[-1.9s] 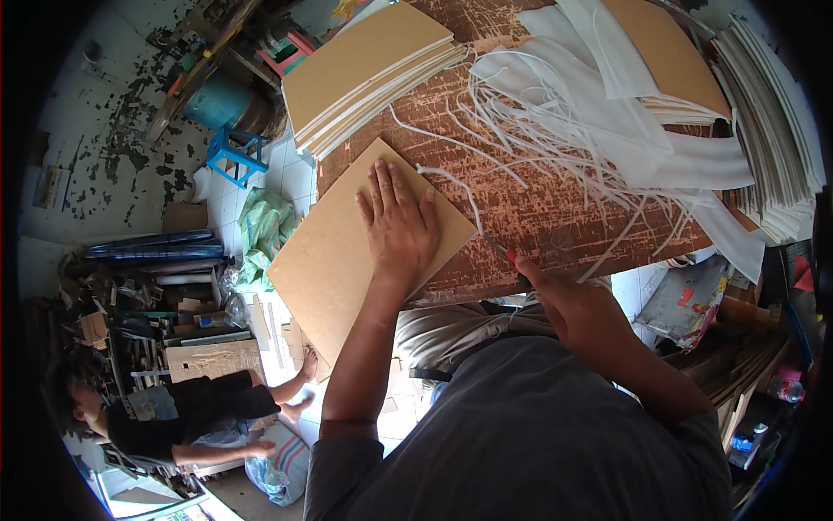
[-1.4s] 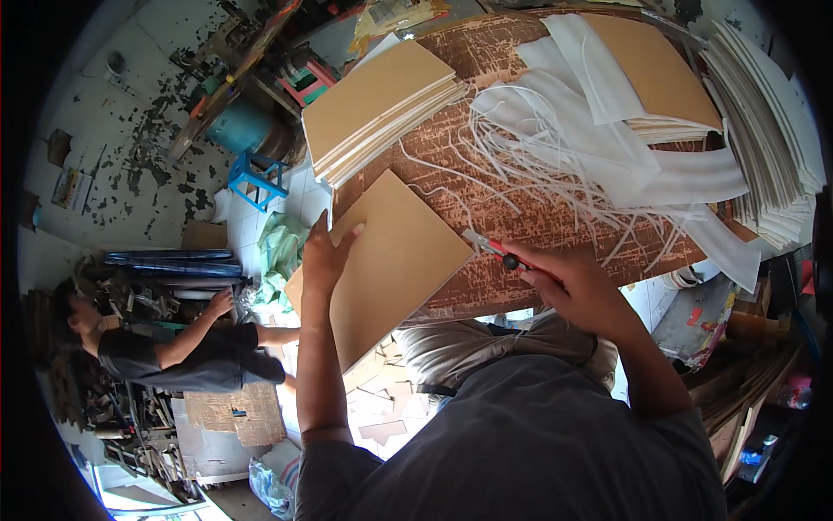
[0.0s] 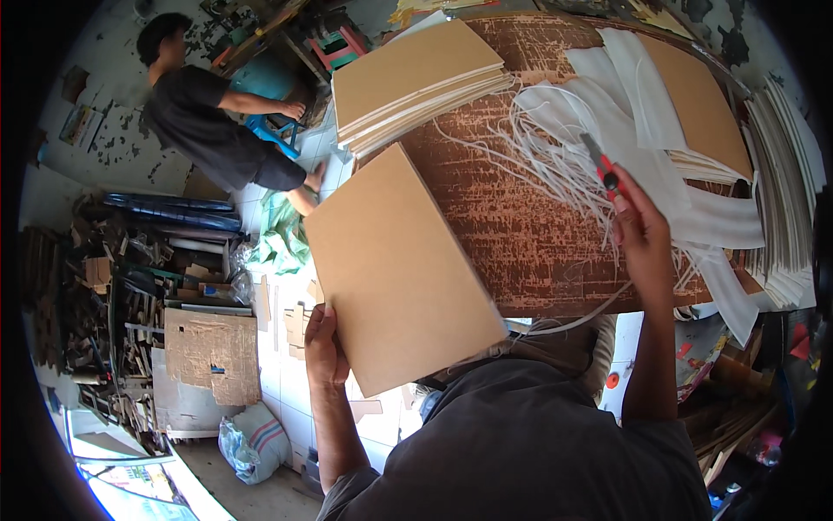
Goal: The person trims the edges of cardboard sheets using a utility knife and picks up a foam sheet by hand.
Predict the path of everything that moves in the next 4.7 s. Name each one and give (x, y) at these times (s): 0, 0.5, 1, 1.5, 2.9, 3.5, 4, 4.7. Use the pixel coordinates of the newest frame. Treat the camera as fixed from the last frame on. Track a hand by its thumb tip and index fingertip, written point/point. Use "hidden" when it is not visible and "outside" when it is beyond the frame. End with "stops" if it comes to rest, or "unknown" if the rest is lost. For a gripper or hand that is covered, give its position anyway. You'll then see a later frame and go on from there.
foam-backed cardboard sheet: (398, 267) (416, 260) stops
red utility knife: (608, 175) (599, 191) (484, 167) (428, 151) (424, 156) (470, 202) (484, 213) (515, 254)
left hand: (329, 306)/(338, 305) (350, 299)/(355, 305) (425, 192)/(405, 165) (422, 188)/(402, 163) (423, 189)/(402, 162) (422, 186)/(402, 160) (434, 198)/(407, 169) (463, 233)/(431, 193)
right hand: (611, 203)/(607, 170) (605, 215)/(605, 183) (498, 188)/(486, 153) (439, 158)/(427, 140) (438, 160)/(420, 145) (489, 214)/(471, 192) (502, 227)/(486, 205) (534, 269)/(514, 235)

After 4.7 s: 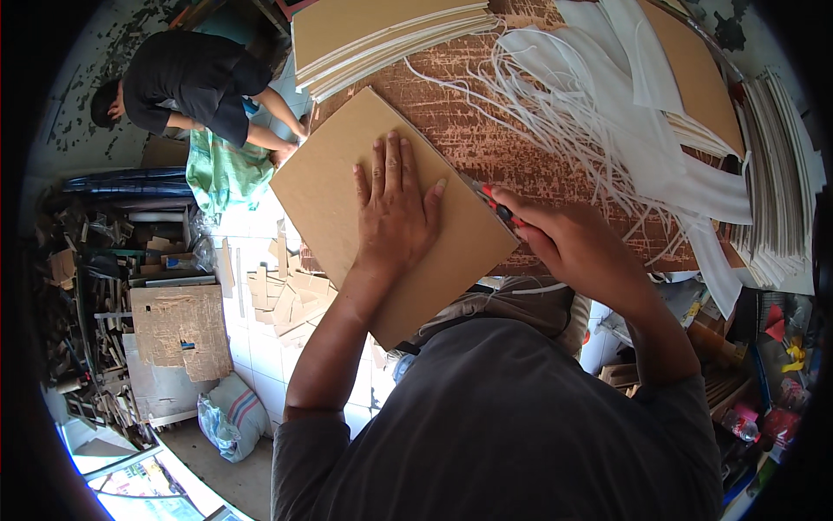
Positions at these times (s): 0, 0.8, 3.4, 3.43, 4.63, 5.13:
foam-backed cardboard sheet: (389, 214) (384, 212) (360, 211) (360, 211) (425, 185) (424, 190)
red utility knife: (500, 208) (521, 238) (474, 206) (474, 207) (696, 184) (559, 192)
left hand: (436, 184)/(401, 140) (487, 236)/(445, 171) (315, 299)/(310, 270) (311, 301)/(306, 274) (307, 95)/(313, 86) (314, 187)/(302, 178)
right hand: (521, 226)/(499, 187) (550, 278)/(529, 238) (493, 219)/(506, 201) (494, 221)/(506, 201) (688, 196)/(685, 186) (557, 214)/(557, 207)

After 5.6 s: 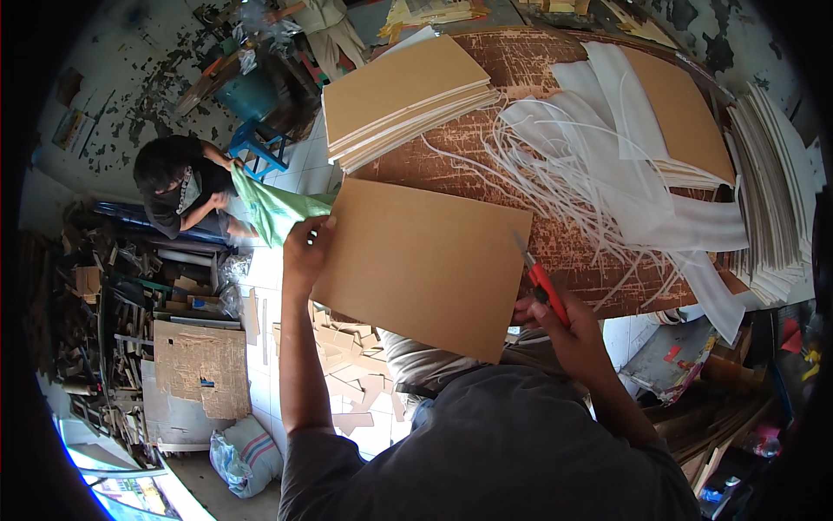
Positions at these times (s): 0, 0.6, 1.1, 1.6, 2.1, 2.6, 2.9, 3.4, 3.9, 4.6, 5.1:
red utility knife: (543, 283) (498, 360) (553, 308) (592, 266) (562, 261) (557, 261) (552, 268) (544, 272) (543, 244) (489, 218) (492, 225)
left hand: (332, 222)/(327, 217) (385, 189)/(376, 172) (442, 218)/(420, 179) (433, 217)/(415, 182) (378, 247)/(342, 226) (337, 238)/(319, 231) (315, 226)/(294, 213) (328, 222)/(308, 205) (459, 224)/(436, 187) unknown
right hand: (537, 305)/(528, 287) (497, 378)/(482, 363) (541, 336)/(524, 314) (578, 287)/(566, 279) (558, 282)/(550, 271) (547, 286)/(541, 271) (542, 293)/(537, 275) (538, 295)/(531, 278) (546, 270)/(544, 250) (501, 237)/(493, 203) (506, 245)/(493, 210)

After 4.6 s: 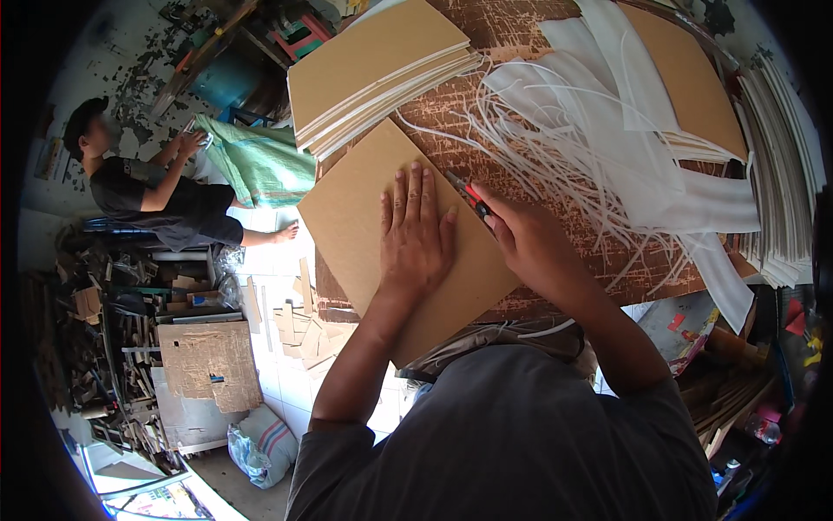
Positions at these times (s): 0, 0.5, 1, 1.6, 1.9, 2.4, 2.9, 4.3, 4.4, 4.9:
red utility knife: (476, 201) (481, 209) (504, 241) (536, 279) (551, 296) (608, 263) (628, 248) (545, 275) (547, 275) (563, 260)
right hand: (491, 221)/(480, 183) (497, 231)/(481, 192) (524, 264)/(506, 224) (562, 322)/(544, 271) (578, 345)/(560, 291) (615, 292)/(613, 247) (636, 274)/(636, 231) (564, 300)/(550, 259) (565, 300)/(553, 261) (585, 284)/(574, 243)

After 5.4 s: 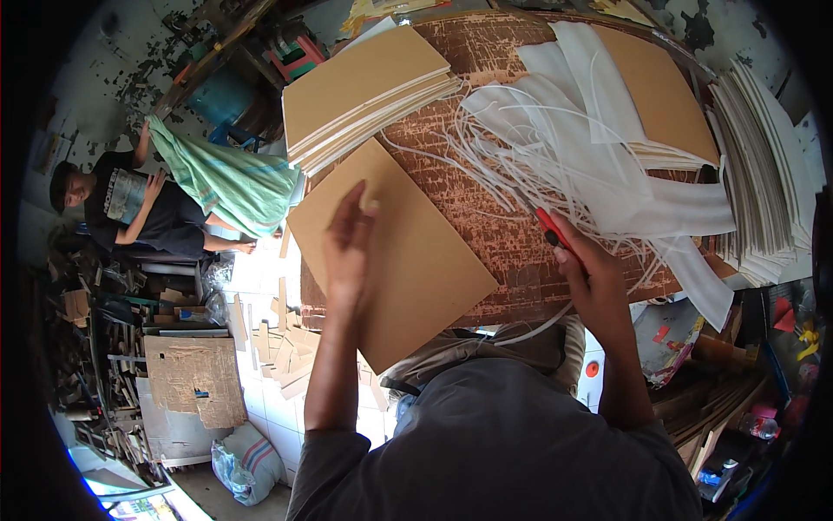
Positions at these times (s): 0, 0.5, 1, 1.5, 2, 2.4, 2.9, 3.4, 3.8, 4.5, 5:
foam-backed cardboard sheet: (388, 255) (387, 253) (369, 245) (369, 245) (355, 231) (357, 224) (363, 229) (421, 238) (522, 278) hidden (785, 153)
red utility knife: (548, 225) (511, 195) (517, 190) (510, 189) (526, 205) stops
left hand: (371, 211)/(358, 185) (313, 242)/(309, 245) (279, 248)/(278, 237) (268, 268)/(261, 248) (258, 273)/(247, 253) (253, 263)/(247, 244) (255, 259)/(254, 241) (314, 227)/(314, 200) (451, 244)/(451, 196) (390, 222)/(399, 197) (350, 230)/(358, 213)
right hand: (563, 252)/(559, 211) (524, 230)/(525, 185) (524, 226)/(529, 183) (499, 236)/(499, 190) (481, 274)/(477, 279) (510, 270)/(525, 281) (592, 198)/(584, 198) (590, 210)/(604, 129) (571, 243)/(574, 198) unknown

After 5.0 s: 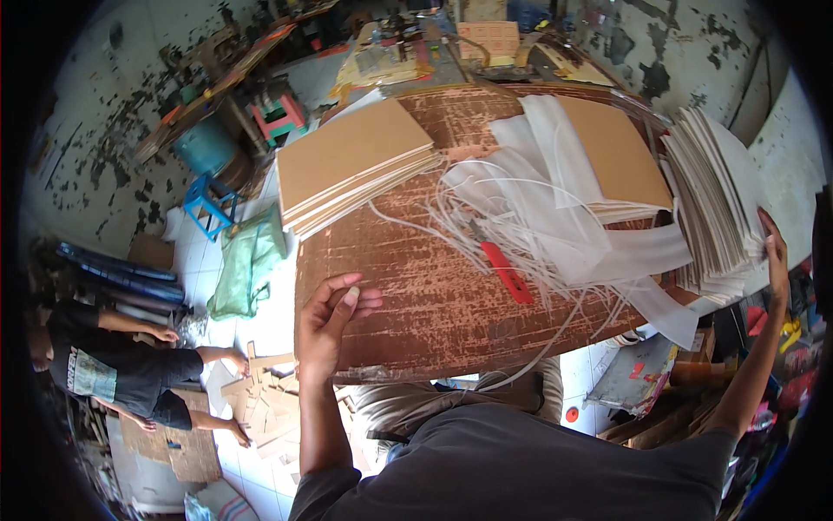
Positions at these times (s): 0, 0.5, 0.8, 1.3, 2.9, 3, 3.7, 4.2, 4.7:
foam-backed cardboard sheet: (351, 148) (351, 148) (351, 148) (351, 148) (353, 147) (358, 144) (352, 192) (351, 191) (350, 282)
left hand: (351, 291)/(357, 275) (274, 219)/(283, 218) (287, 201)/(284, 215) (285, 197)/(285, 216) (353, 177)/(357, 152) (352, 177)/(361, 150) (311, 243)/(300, 228) (264, 224)/(269, 224) (242, 244)/(258, 236)
right hand: (768, 235)/(762, 214) (764, 215)/(759, 202) stops

